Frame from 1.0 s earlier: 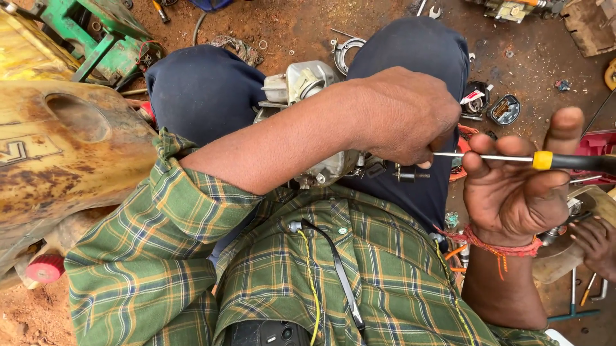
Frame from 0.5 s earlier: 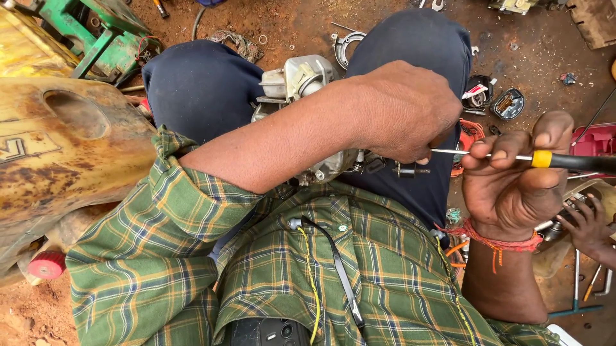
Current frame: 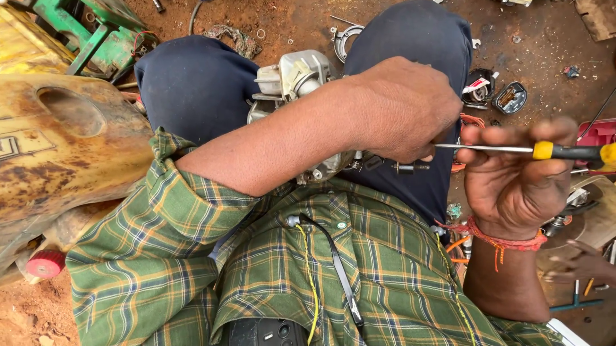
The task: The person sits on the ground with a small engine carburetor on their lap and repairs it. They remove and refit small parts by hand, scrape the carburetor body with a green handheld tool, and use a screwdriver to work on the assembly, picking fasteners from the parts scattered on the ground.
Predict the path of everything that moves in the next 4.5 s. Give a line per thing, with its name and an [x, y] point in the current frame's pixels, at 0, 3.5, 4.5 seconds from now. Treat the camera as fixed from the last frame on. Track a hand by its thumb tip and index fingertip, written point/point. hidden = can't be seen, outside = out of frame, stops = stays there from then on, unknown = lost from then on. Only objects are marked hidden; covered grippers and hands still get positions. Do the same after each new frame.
yellow and black T-handle screwdriver: [543, 151] [540, 182] [535, 183]
metal engine and carburetor assembly: [308, 92] [324, 99] [324, 94]
left hand: [420, 158]/[419, 134] [467, 183]/[460, 167] [456, 187]/[450, 171]
right hand: [563, 168]/[555, 118] [603, 204]/outside [591, 221]/[606, 201]

